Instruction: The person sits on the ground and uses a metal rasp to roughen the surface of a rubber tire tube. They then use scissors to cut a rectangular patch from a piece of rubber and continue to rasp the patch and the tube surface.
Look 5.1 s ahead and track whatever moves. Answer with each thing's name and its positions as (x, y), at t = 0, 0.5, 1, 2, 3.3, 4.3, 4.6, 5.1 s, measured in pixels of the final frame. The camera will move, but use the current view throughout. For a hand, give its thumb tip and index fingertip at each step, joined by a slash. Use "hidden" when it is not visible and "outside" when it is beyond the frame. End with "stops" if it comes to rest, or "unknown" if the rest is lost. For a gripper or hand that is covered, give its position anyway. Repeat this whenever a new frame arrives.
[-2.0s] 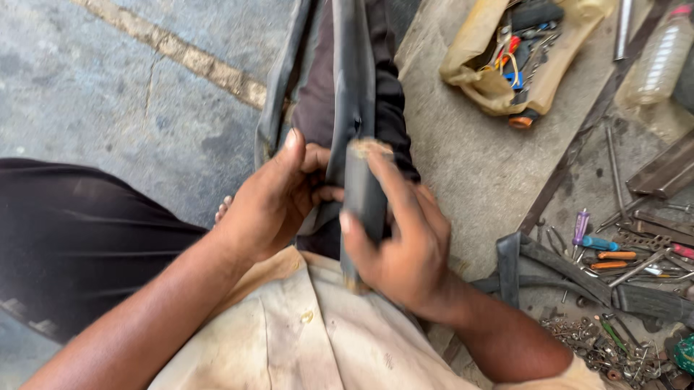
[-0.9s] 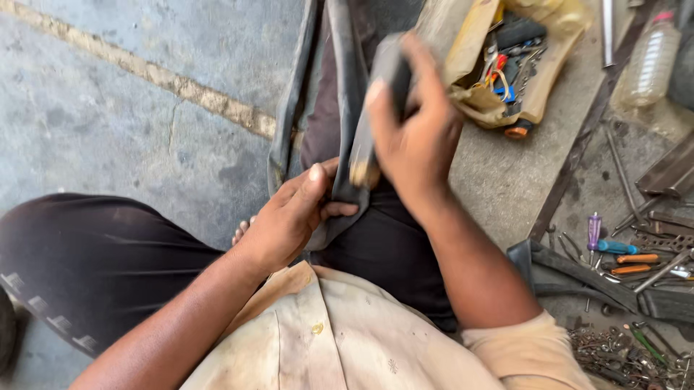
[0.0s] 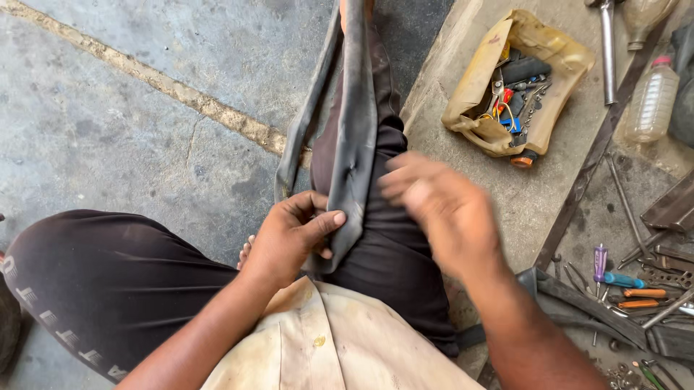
long gray punctured inner tube: (354, 152) (355, 151) (362, 161) (378, 143) (406, 159) stops
left hand: (337, 212)/(337, 214) (343, 221)/(340, 211) (347, 224)/(340, 219) (339, 218)/(332, 225) (341, 210)/(337, 200) (307, 227)/(300, 214) (300, 222)/(293, 213) (298, 217)/(292, 207)
right hand: (413, 194)/(401, 178) (379, 116)/(353, 98) (383, 49)/(392, 54) (423, 82)/(435, 99) (507, 117)/(509, 114) (540, 65)/(536, 56) (539, 68)/(537, 60) (551, 86)/(547, 80)

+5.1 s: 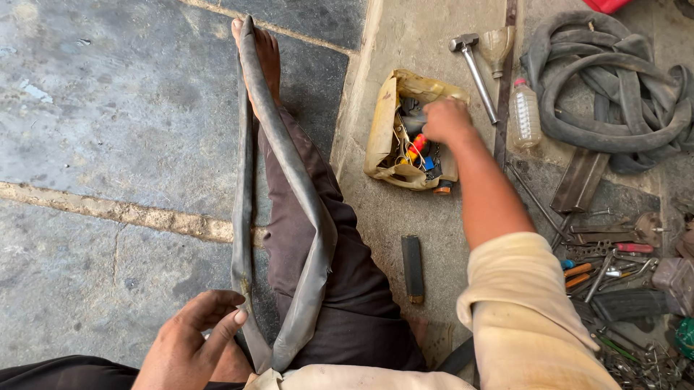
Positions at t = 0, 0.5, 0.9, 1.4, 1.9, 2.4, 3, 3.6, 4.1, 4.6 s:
scrap piece of gray rubber: (415, 119) (455, 123) (251, 169) (201, 196) (131, 198) (170, 203) (130, 181) (186, 218) (185, 206) (213, 254)
large brass-handled scissors: (403, 141) (403, 141) hidden hidden hidden (426, 132) (379, 180) (236, 204) (237, 203) (240, 223)
left hand: (242, 311)/(235, 300) (235, 281)/(233, 270) (226, 211)/(241, 191) (196, 204)/(193, 187) (120, 207)/(126, 188) (163, 203)/(160, 187) (130, 197)/(129, 183) (173, 237)/(182, 211) (173, 227)/(173, 200) (151, 261)/(152, 220)
right hand: (435, 130)/(431, 125) (471, 123)/(470, 94) (278, 213)/(261, 134) (313, 185)/(307, 139) (405, 157)/(414, 142) (432, 156)/(452, 143) (400, 233)/(380, 214) (233, 247)/(236, 214) (243, 245)/(243, 221) (267, 248)/(258, 217)

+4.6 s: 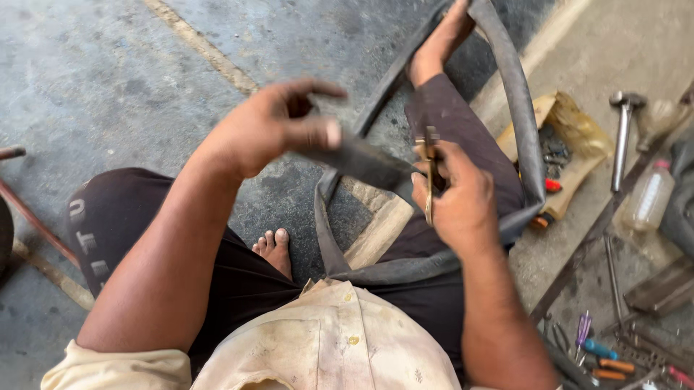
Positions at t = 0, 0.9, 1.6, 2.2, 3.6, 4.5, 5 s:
scrap piece of gray rubber: (358, 159) (277, 61) (302, 83) (307, 86) (320, 94) (347, 206) (419, 248)
large brass-handled scissors: (427, 143) (354, 215) (353, 188) (357, 193) (358, 193) (431, 192) (432, 255)
left hand: (331, 135)/(338, 102) (296, 69)/(289, 54) (325, 110)/(321, 95) (327, 109)/(322, 96) (331, 104)/(336, 113) (332, 198)/(356, 204) (386, 252)/(389, 264)
right hand: (412, 180)/(422, 148) (342, 259)/(331, 227) (338, 231)/(336, 205) (339, 228)/(340, 211) (334, 228)/(345, 216) (394, 202)/(422, 179) (418, 264)/(448, 234)

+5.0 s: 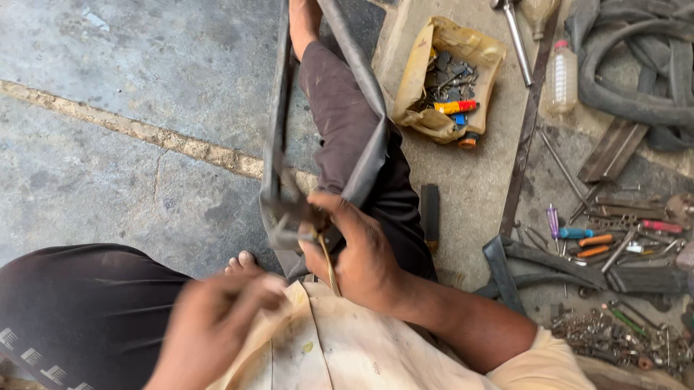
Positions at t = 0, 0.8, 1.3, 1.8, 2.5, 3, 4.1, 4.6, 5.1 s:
long gray punctured inner tube: (372, 152) (372, 152) (246, 151) (232, 130) (228, 148) (188, 135) (281, 158) (287, 142) (282, 145)
scrap piece of gray rubber: (293, 220) (310, 253) (273, 250) (191, 201) (229, 244) (215, 268) (272, 258) (262, 246) (286, 252)
large brass-handled scissors: (309, 222) (371, 190) (303, 115) (286, 81) (281, 93) (262, 79) (308, 79) (295, 92) (288, 97)
left hand: (248, 237)/(269, 247) (307, 253)/(313, 226) (257, 216)/(256, 219) (186, 190)/(183, 190) (225, 205)/(212, 207) (242, 230)/(250, 224) (276, 226)/(271, 209) (259, 190)/(263, 175) (280, 219)/(276, 216)
right hand: (304, 235)/(311, 196) (338, 229)/(348, 190) (281, 159)/(280, 114) (290, 121)/(288, 79) (283, 127)/(280, 85) (255, 124)/(273, 85) (284, 125)/(309, 87) (276, 134)/(292, 101) (276, 136)/(287, 93)

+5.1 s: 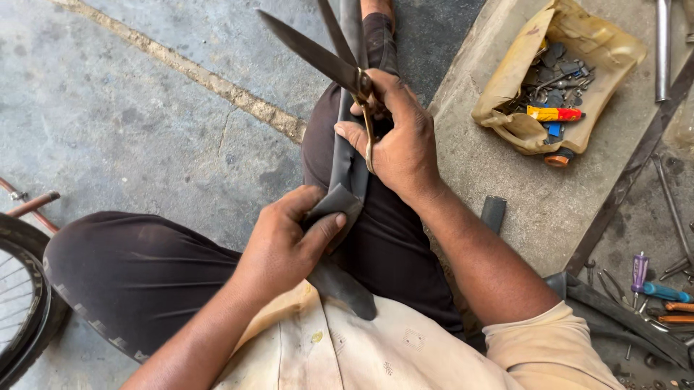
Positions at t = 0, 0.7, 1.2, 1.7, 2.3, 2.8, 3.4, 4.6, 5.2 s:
long gray punctured inner tube: (349, 163) (342, 177) (350, 141) (343, 165) (349, 164) (347, 164) (352, 148) (367, 139) (367, 139)
scrap piece of gray rubber: (336, 255) (305, 236) (329, 210) (323, 205) (314, 206) (309, 202) (305, 201) (297, 235) (283, 229)
large brass-handled scissors: (361, 85) (377, 155) (395, 93) (346, 82) (335, 85) (341, 85) (381, 85) (397, 245) (398, 249)
left hand: (334, 220)/(330, 214) (314, 178)/(315, 175) (323, 154)/(314, 155) (324, 149)/(314, 152) (321, 194)/(315, 192) (321, 190)/(314, 189) (324, 188)/(318, 175) (328, 226)/(301, 208) (295, 217)/(298, 197)
right hand: (341, 128)/(360, 81) (350, 187)/(376, 143) (358, 135)/(377, 110) (330, 136)/(350, 94) (326, 142)/(346, 91) (328, 141)/(350, 93) (351, 140)/(362, 88) (399, 300)/(397, 241) (402, 301)/(399, 249)

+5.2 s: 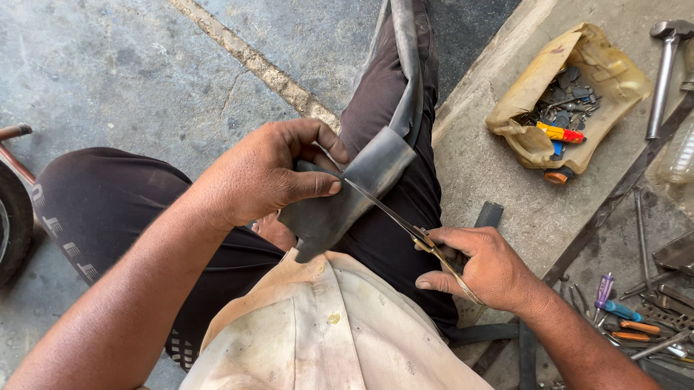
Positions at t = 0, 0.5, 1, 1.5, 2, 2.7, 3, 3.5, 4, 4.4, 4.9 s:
long gray punctured inner tube: (408, 110) (408, 110) (408, 110) (408, 110) (408, 110) (408, 110) (408, 110) (408, 110) (391, 122) (396, 115) (399, 115)
scrap piece of gray rubber: (345, 195) (356, 198) (350, 200) (350, 215) (331, 220) (560, 191) (631, 117) (599, 103) stops
large brass-handled scissors: (421, 237) (426, 240) (428, 239) (425, 240) (427, 238) (600, 191) (646, 127) (399, 219) (319, 225) (314, 216) (314, 215)
rectangular rubber patch: hidden hidden hidden hidden hidden (405, 130) (404, 142) (362, 112) (306, 80) (370, 112) (375, 114)
left hand: (338, 186)/(343, 166) (347, 197)/(369, 165) (346, 197)/(381, 129) (355, 209)/(388, 161) (356, 204)/(388, 157) (404, 141)/(395, 121) (395, 135)/(393, 125) (361, 102)/(344, 99) (313, 78)/(304, 74) (375, 109)/(366, 106) (382, 112)/(366, 108)
right hand: (419, 288)/(421, 238) (423, 293)/(421, 241) (423, 283)/(427, 240) (421, 283)/(427, 238) (426, 284)/(431, 242) (539, 203)/(566, 188) (586, 143)/(633, 139) (373, 201)/(412, 165) (343, 221)/(344, 188) stops

